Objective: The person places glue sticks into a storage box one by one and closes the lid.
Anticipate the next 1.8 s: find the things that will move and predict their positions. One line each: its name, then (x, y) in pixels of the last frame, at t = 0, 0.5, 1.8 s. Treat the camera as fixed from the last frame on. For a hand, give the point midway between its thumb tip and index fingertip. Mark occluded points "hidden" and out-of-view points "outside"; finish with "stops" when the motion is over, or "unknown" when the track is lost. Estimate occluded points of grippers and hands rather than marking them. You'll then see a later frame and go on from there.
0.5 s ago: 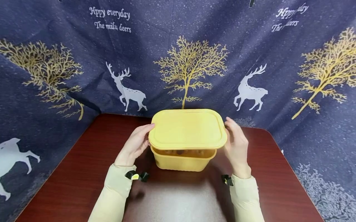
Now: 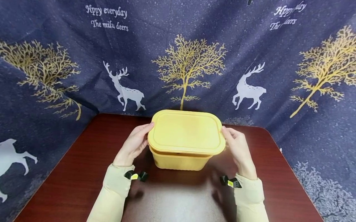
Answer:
yellow plastic box lid: (186, 132) (186, 132) (182, 138)
right hand: (221, 130) (216, 133) (211, 137)

